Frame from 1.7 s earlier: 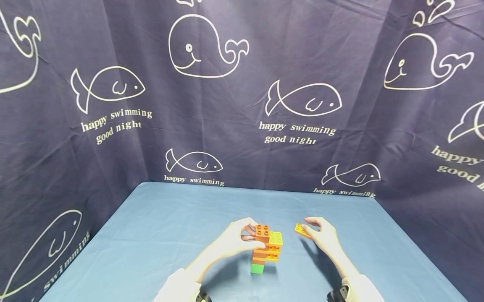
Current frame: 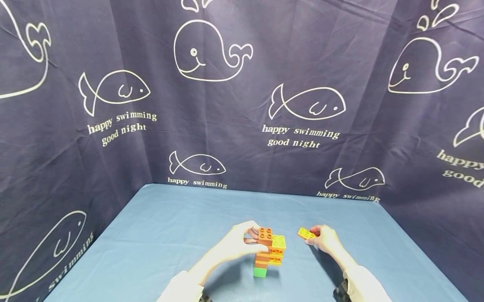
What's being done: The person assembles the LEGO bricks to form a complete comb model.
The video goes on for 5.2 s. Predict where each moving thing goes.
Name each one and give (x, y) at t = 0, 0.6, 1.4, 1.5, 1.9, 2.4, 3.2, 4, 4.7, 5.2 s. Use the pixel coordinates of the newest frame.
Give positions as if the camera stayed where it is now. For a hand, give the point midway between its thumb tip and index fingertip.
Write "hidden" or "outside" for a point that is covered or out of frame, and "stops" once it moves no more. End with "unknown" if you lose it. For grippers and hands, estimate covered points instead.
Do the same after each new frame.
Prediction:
flat yellow LEGO brick: (308, 235) (306, 233) (293, 222) (291, 222) (286, 223) (276, 229) stops
right hand: (314, 238) (312, 236) (296, 222) (294, 222) (287, 224) (277, 231) (273, 235) stops

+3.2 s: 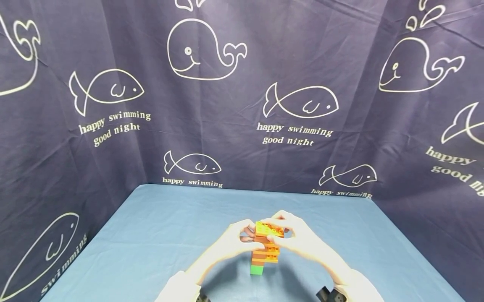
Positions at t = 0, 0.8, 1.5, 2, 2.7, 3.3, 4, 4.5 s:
orange, yellow and green LEGO comb assembly: (262, 252) (263, 252) (263, 252) (263, 251) (262, 251) (261, 256) (260, 262) (259, 266)
flat yellow LEGO brick: (270, 229) (270, 229) (269, 230) (270, 229) (269, 229) (265, 222) (263, 234) (261, 238)
left hand: (264, 241) (264, 241) (264, 241) (264, 241) (262, 238) (259, 229) (258, 243) (255, 247)
right hand: (269, 232) (269, 233) (269, 235) (269, 235) (277, 231) (275, 223) (270, 235) (270, 240)

